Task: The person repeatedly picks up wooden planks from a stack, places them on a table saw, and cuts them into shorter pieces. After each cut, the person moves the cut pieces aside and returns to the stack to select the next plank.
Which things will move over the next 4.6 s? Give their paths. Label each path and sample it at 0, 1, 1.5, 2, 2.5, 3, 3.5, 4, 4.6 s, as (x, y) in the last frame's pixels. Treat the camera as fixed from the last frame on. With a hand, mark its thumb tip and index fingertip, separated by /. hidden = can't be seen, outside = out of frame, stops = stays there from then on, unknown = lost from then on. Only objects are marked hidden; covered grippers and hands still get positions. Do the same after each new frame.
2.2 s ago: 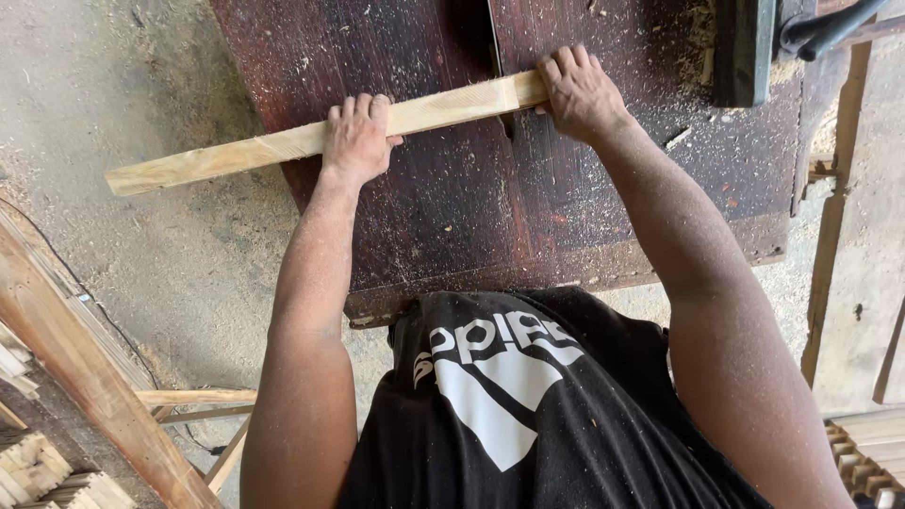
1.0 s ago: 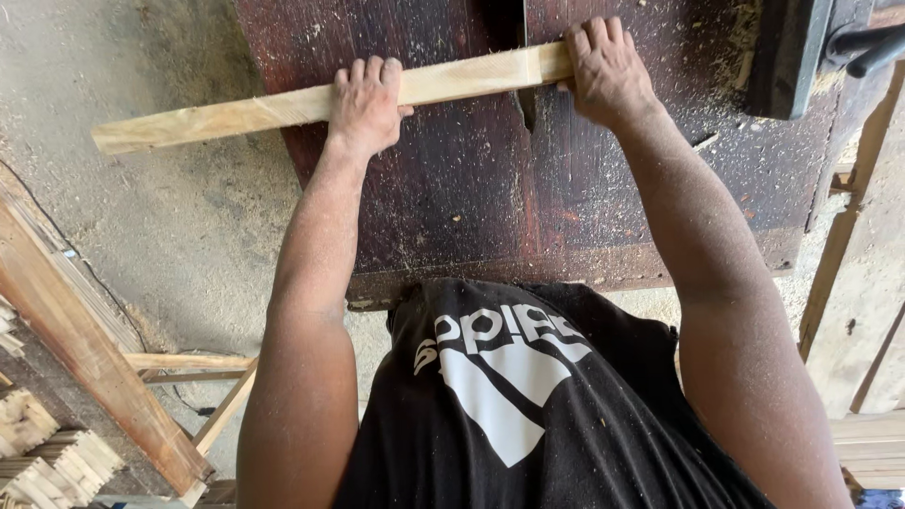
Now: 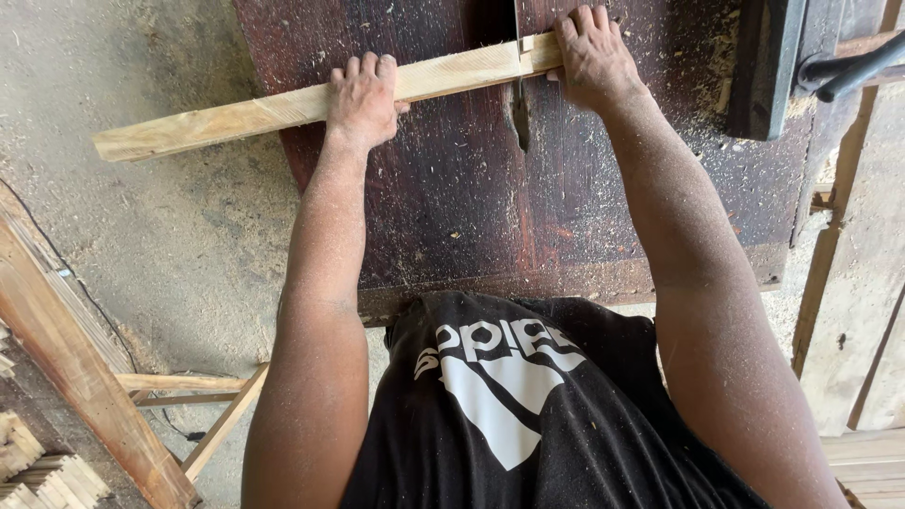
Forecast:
bundle of pale wooden slats: (311, 105) (372, 189) (344, 341) (261, 441) outside outside outside outside outside
left hand: (413, 108)/(388, 50) (384, 210)/(343, 193) (360, 301)/(333, 284) (277, 377)/(245, 363) (90, 496)/(47, 486) (86, 504)/(92, 492) outside outside outside
right hand: (553, 68)/(560, 5) (756, 296)/(796, 251) (478, 238)/(491, 176) (381, 335)/(381, 322) (212, 425)/(187, 420) (48, 457)/(59, 445) outside outside outside

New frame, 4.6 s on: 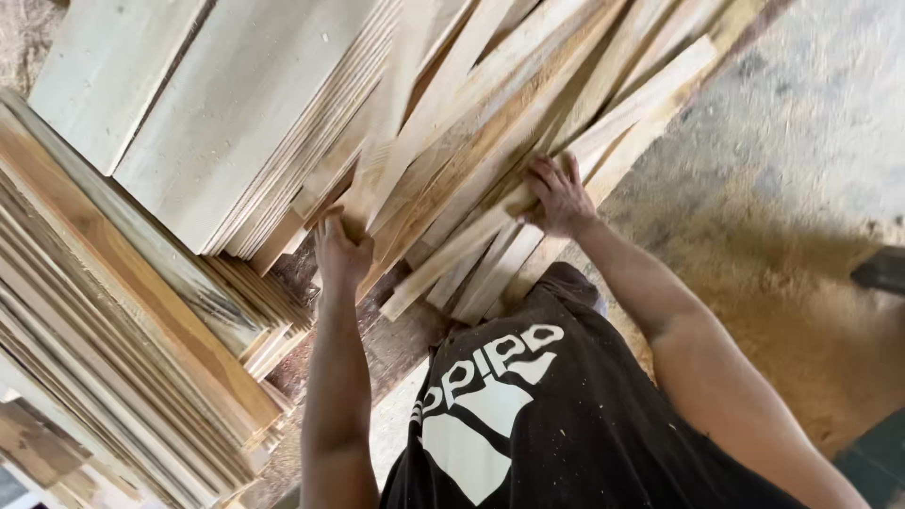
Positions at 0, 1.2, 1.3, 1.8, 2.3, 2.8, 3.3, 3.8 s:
single pale wooden slat: (393, 99) (466, 197) (489, 199) (490, 144) (499, 131) (439, 158) (528, 184) (536, 180)
bunch of whitish wooden strips: (566, 170) (539, 202) (543, 194) (557, 189) (573, 165) (568, 206) (596, 202) (612, 208)
left hand: (363, 235)/(342, 212) (444, 294)/(421, 292) (468, 291)/(445, 285) (481, 226)/(461, 194) (471, 245)/(463, 223) (442, 233)/(431, 212) (497, 257)/(474, 236) (500, 275)/(490, 254)
right hand: (514, 222)/(515, 168) (553, 193)/(583, 181) (542, 188)/(588, 177) (538, 199)/(533, 203) (513, 200)/(517, 205) (535, 216)/(535, 212) (553, 222)/(554, 221) (577, 235)/(570, 215)

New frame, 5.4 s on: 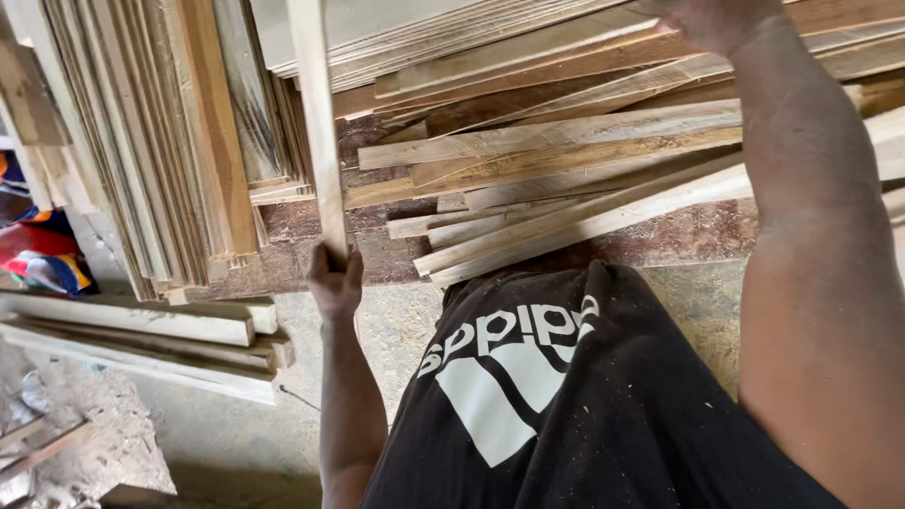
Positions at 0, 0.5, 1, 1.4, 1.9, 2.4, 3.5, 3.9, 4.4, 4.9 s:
single pale wooden slat: (317, 120) (313, 74) (469, 170) (631, 197) (618, 223) (554, 97) (645, 48) (656, 45) (634, 48) (661, 107)
bundle of long brown wooden slats: (594, 71) (594, 71) (594, 71) (594, 71) (594, 71) (594, 71) (725, 55) (720, 54) (648, 79) (643, 128)
bunch of short pale slats: hidden outside (878, 246) outside stops
bunch of whitish wooden strips: (622, 209) (622, 209) (622, 209) (658, 217) (708, 234) (656, 202) (744, 205) stops
left hand: (352, 255)/(345, 256) (369, 197)/(361, 193) (458, 247)/(442, 240) (518, 269)/(513, 253) (469, 293)/(465, 263) (457, 157)/(465, 127) (500, 140)/(481, 89) (502, 132)/(491, 83) (508, 144)/(500, 114) (534, 228)/(524, 186)

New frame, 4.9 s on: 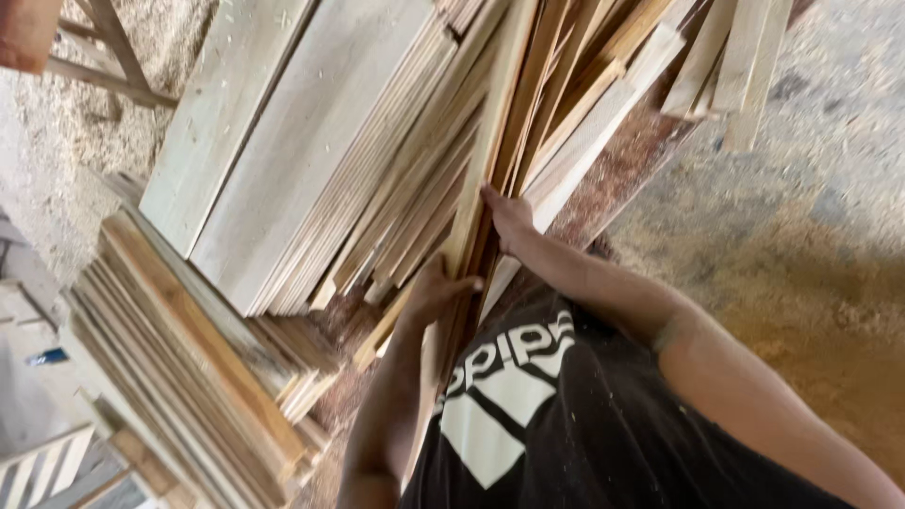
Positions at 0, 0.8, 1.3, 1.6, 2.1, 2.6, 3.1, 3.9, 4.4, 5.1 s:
single pale wooden slat: (484, 148) (455, 183) (446, 212) (463, 210) (399, 180) (490, 199) (435, 278) outside outside outside
bundle of long brown wooden slats: (506, 163) (492, 205) (489, 215) (515, 172) (524, 248) (564, 249) (610, 306) outside outside outside
left hand: (477, 279)/(455, 259) (448, 331)/(437, 295) (448, 338)/(431, 298) (456, 356)/(429, 338) (398, 267)/(373, 236) (472, 326)/(461, 307) (473, 412)/(450, 405) outside outside outside
right hand: (479, 180)/(497, 199) (489, 257)/(476, 258) (525, 207)/(492, 225) (472, 205)/(470, 207) (504, 233)/(509, 219) (552, 280)/(520, 245) (614, 361)/(578, 323) outside unknown

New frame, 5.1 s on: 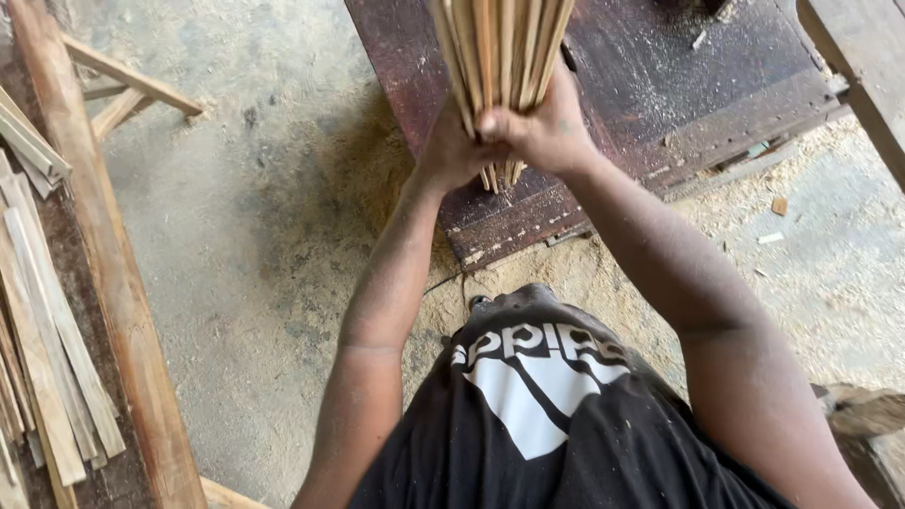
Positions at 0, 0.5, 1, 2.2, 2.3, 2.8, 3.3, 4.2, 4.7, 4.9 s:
single pale wooden slat: (452, 71) (443, 107) (469, 73) outside outside hidden hidden hidden hidden hidden
bundle of long brown wooden slats: (502, 78) (481, 100) (517, 74) outside outside outside (465, 204) (464, 192) (483, 176) (455, 195)
left hand: (520, 145)/(495, 72) (512, 140)/(495, 108) (528, 141)/(512, 95) outside outside outside (363, 210)/(364, 218) (391, 218)/(355, 229) (435, 227)/(419, 182) (439, 219)/(429, 192)
right hand: (484, 135)/(507, 24) (460, 118)/(464, 58) (491, 118)/(489, 51) (468, 83)/(452, 8) (469, 90)/(449, 12) (459, 136)/(492, 7) (502, 206)/(486, 172) (508, 182)/(493, 160) (520, 162)/(498, 136) (623, 128)/(620, 68)

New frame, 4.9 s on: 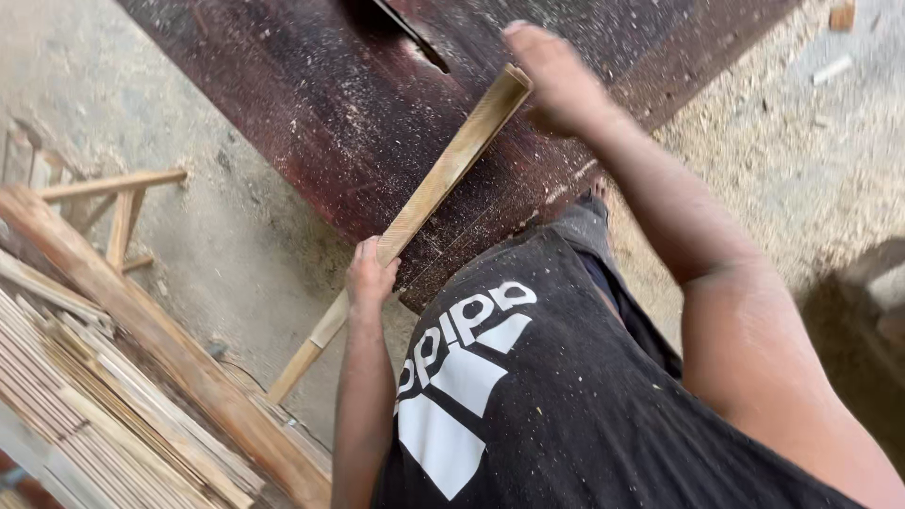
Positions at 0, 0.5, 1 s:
bundle of long brown wooden slats: (403, 229) (407, 221) (388, 253)
left hand: (397, 263)/(377, 239) (380, 272)/(353, 243) (349, 332)/(317, 313)
right hand: (543, 98)/(507, 29) (529, 124)/(503, 57) (541, 93)/(527, 84)

